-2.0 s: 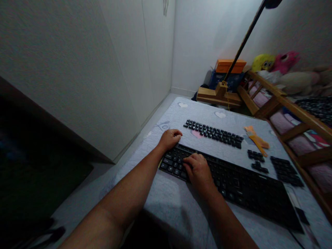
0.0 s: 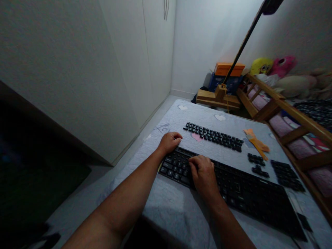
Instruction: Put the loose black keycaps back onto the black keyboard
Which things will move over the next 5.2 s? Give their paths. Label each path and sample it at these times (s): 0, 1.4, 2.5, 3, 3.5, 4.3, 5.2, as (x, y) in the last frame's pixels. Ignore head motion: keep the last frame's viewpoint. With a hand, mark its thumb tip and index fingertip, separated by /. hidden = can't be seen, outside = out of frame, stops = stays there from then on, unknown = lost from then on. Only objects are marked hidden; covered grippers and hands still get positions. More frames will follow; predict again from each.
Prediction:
black keycap: (201, 136) (202, 136) (193, 168) (192, 168) (189, 168) stops
right hand: (192, 163)/(188, 164) (203, 137)/(203, 136) (195, 169)/(192, 166) (193, 169)/(191, 169) (191, 170)/(189, 170) (189, 170)/(187, 171) (190, 166)/(187, 168)

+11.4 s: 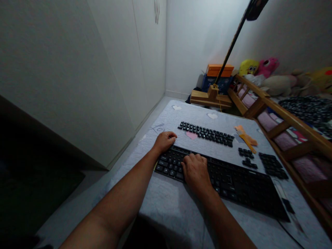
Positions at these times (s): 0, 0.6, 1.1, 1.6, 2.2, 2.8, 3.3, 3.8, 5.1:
right hand: (183, 162)/(183, 164) (184, 163)/(184, 164) (190, 161)/(188, 162) (199, 140)/(198, 141) (202, 141)/(201, 141) (217, 140)/(214, 140) (211, 141)/(208, 138) (219, 139)/(217, 137) (201, 137)/(200, 136)

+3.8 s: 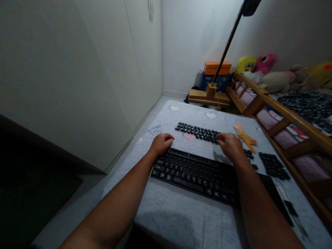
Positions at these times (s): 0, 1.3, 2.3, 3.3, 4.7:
black keycap: (198, 137) (197, 136) (189, 169) stops
right hand: (218, 139)/(215, 137) (199, 138)/(198, 136) (191, 172)/(188, 171) (189, 169)/(186, 171) (188, 168)/(187, 171)

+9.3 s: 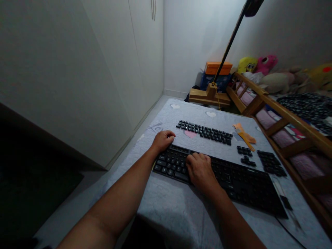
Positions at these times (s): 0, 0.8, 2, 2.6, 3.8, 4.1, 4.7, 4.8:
black keycap: (201, 135) (201, 135) (202, 135) (201, 134) (197, 153) (196, 166) stops
right hand: (188, 163)/(187, 165) (207, 147)/(205, 146) (203, 136)/(203, 134) (203, 136)/(203, 135) (198, 155)/(197, 153) (197, 169)/(195, 167) (194, 169)/(191, 169) (194, 169)/(192, 169)

